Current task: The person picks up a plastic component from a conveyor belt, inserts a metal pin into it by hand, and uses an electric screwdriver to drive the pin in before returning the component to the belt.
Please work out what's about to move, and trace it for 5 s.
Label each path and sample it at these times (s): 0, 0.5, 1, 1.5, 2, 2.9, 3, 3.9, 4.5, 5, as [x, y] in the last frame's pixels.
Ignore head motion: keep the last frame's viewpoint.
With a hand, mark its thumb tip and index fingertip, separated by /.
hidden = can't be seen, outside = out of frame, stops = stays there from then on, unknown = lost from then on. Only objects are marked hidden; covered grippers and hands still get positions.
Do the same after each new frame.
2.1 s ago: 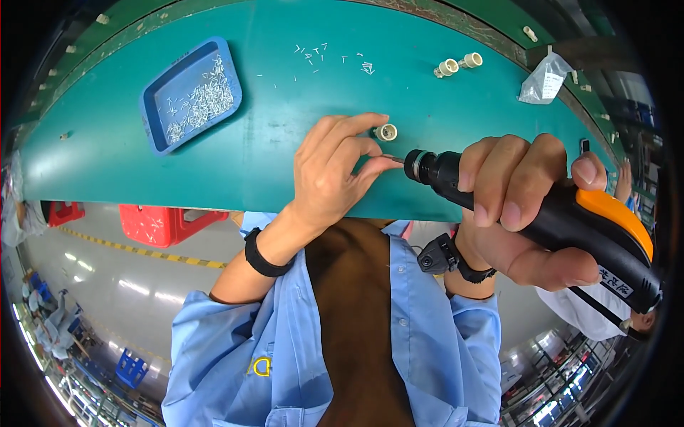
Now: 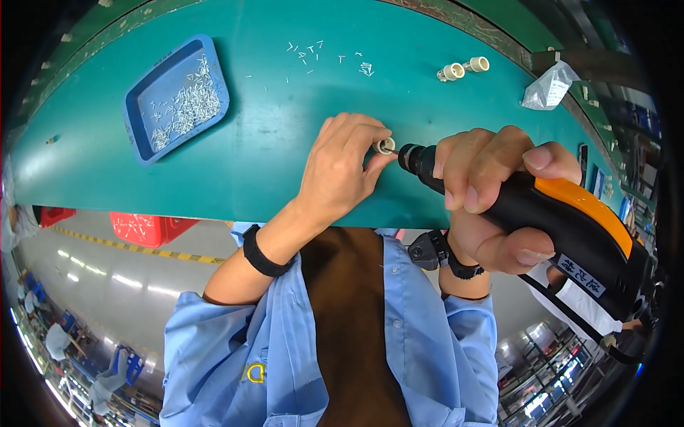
black and orange electric screwdriver: [534, 211] [558, 206] [607, 236] [592, 247] [596, 257] [494, 43] [495, 46] [551, 197] [541, 235] [545, 256]
cream plastic socket component: [385, 145] [385, 143] outside outside outside hidden hidden hidden hidden hidden
cream plastic socket component: hidden outside outside outside outside [384, 147] [376, 165] [368, 161] stops
small metal pin: hidden hidden hidden hidden hidden hidden hidden [373, 126] [369, 150] [384, 180]
left hand: [387, 154]/[383, 135] [386, 155]/[385, 137] outside outside [459, 3]/outside [371, 173]/[378, 148] [374, 176]/[379, 145] [360, 134]/[363, 122] [366, 144]/[363, 134] [373, 177]/[362, 171]
right hand: [544, 279]/[546, 147] [537, 256]/[539, 137] [608, 273]/[618, 199] [589, 262]/[587, 204] [593, 300]/[608, 223] [483, 15]/outside [491, 21]/outside [610, 290]/[632, 177] [582, 332]/[628, 212] [577, 342]/[624, 234]

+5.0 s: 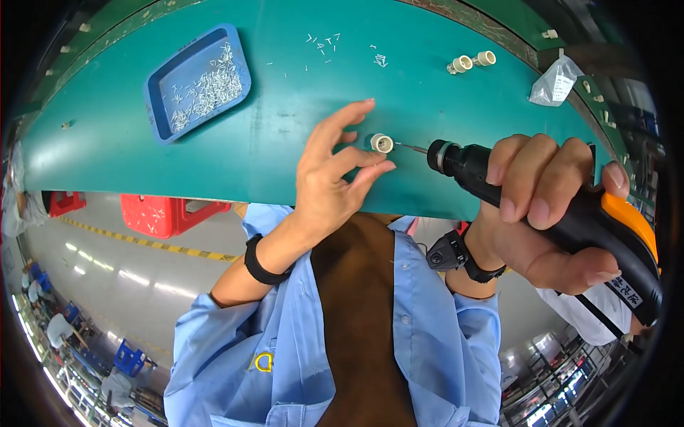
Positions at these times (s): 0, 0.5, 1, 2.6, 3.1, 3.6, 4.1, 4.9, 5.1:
black and orange electric screwdriver: [556, 211] [533, 187] [515, 180] [518, 219] [512, 216] [548, 222] [518, 189] [500, 176] [496, 173]
right hand: [597, 307]/[625, 172] [570, 274]/[558, 112] [537, 258]/[508, 82] [551, 297]/[556, 170] [540, 299]/[548, 156] [585, 305]/[609, 166] [550, 276]/[542, 111] [531, 235]/[496, 88] [506, 222]/[476, 89]

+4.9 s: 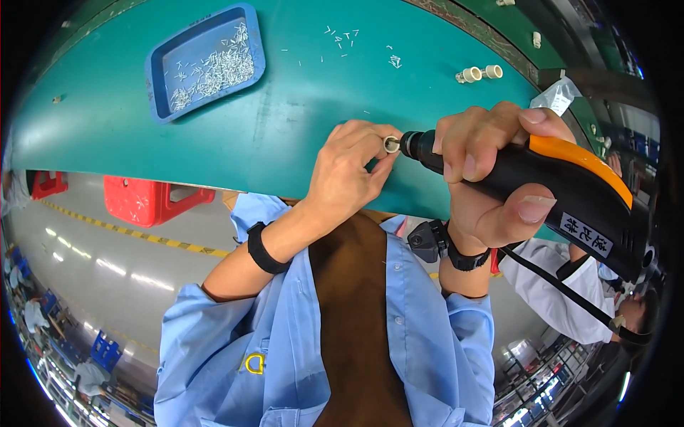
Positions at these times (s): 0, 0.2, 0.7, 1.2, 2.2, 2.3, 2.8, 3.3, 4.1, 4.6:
black and orange electric screwdriver: [526, 179] [524, 176] [616, 262] [596, 230] [589, 235] [586, 232] [580, 157] [526, 49] [577, 165] [574, 189]
cream plastic socket component: [391, 144] [391, 142] [392, 147] outside outside outside hidden hidden hidden hidden
cream plastic socket component: hidden hidden outside outside [431, 91] [401, 111] [400, 126] stops
small metal pin: hidden hidden hidden hidden hidden hidden hidden hidden [428, 98] [433, 122]
left hand: [390, 154]/[383, 153] [390, 151]/[382, 153] [388, 159]/[381, 162] outside [431, 91]/[440, 75] [401, 123]/[413, 106] [391, 139]/[410, 106] [358, 102]/[350, 69] [395, 109]/[398, 101] [407, 135]/[395, 123]
right hand: [549, 233]/[528, 103] [531, 220]/[512, 101] [607, 341]/[650, 247] [596, 245]/[596, 189] [588, 264]/[597, 193] [589, 269]/[601, 190] [603, 168]/[593, 91] [528, 35]/outside [634, 250]/[644, 142] [612, 299]/[642, 180]

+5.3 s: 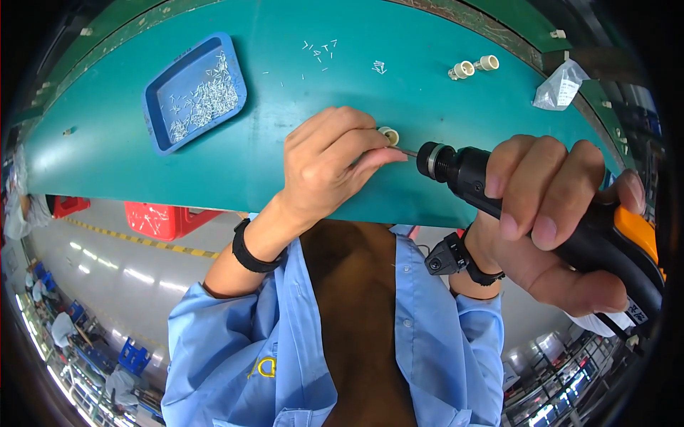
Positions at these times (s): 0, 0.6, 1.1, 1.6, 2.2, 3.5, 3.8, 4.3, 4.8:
black and orange electric screwdriver: [556, 213] [539, 192] [529, 177] [506, 165] [513, 168] [569, 260] [562, 259] [555, 249] [562, 255]
cream plastic socket component: [389, 137] [387, 137] [389, 138] [391, 138] [392, 137] [407, 149] stops
left hand: [396, 157]/[381, 142] [391, 145]/[377, 148] [394, 146]/[376, 151] [396, 145]/[376, 151] [395, 145]/[378, 150] [386, 155]/[375, 149] [390, 151]/[398, 142] [398, 159]/[403, 149] [395, 160]/[398, 155]
right hand: [598, 342]/[643, 194] [577, 289]/[575, 109] [548, 272]/[524, 76] [514, 272]/[485, 57] [501, 177]/[479, 74] [591, 356]/[637, 248] [581, 376]/[640, 257] [576, 368]/[634, 238] [579, 378]/[639, 251]

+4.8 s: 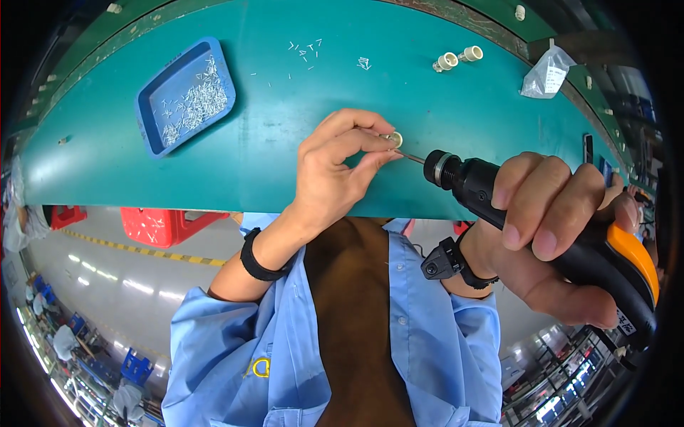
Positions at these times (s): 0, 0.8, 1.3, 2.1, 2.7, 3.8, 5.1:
black and orange electric screwdriver: [556, 226] [544, 212] [530, 167] [587, 204] [600, 232] [590, 240] [552, 120]
cream plastic socket component: [393, 140] [392, 138] [391, 139] [387, 140] outside outside hidden
cream plastic socket component: hidden hidden hidden outside outside outside [378, 144]
left hand: [383, 152]/[385, 146] [392, 149]/[395, 125] [393, 149]/[392, 130] [393, 150]/[392, 132] outside outside [366, 178]/[378, 121]
right hand: [588, 357]/[637, 209] [573, 319]/[602, 164] [563, 243]/[514, 68] [593, 252]/[592, 134] [597, 251]/[597, 188] [585, 252]/[582, 185] [588, 138]/[554, 46]

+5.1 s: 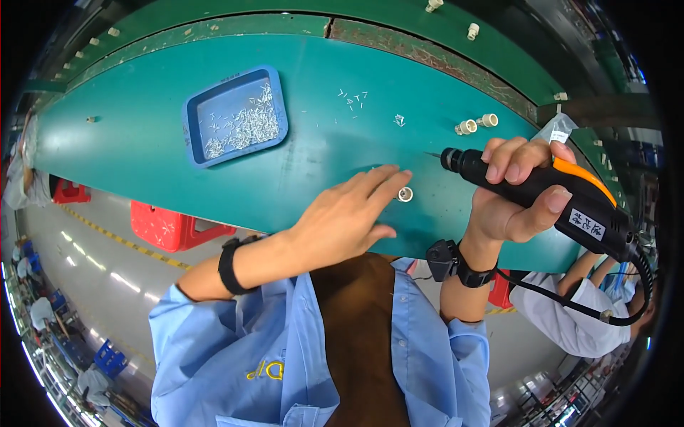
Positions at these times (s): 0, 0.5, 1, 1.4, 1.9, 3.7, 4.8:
black and orange electric screwdriver: [543, 192] [475, 82] [541, 178] [535, 218] [537, 239] [511, 225] [550, 275]
small metal pin: hidden hidden [398, 149] [410, 180] [411, 190] hidden hidden
left hand: [388, 221]/[407, 175] [343, 199]/[338, 171] [384, 169]/[388, 137] [398, 184]/[404, 173] [398, 187]/[403, 182] unknown
right hand: [567, 206]/[555, 135] [452, 63]/[458, 31] [595, 210]/[602, 131] [585, 267]/[593, 194] [583, 311]/[599, 230] [521, 249]/[516, 160] [567, 330]/[587, 251]

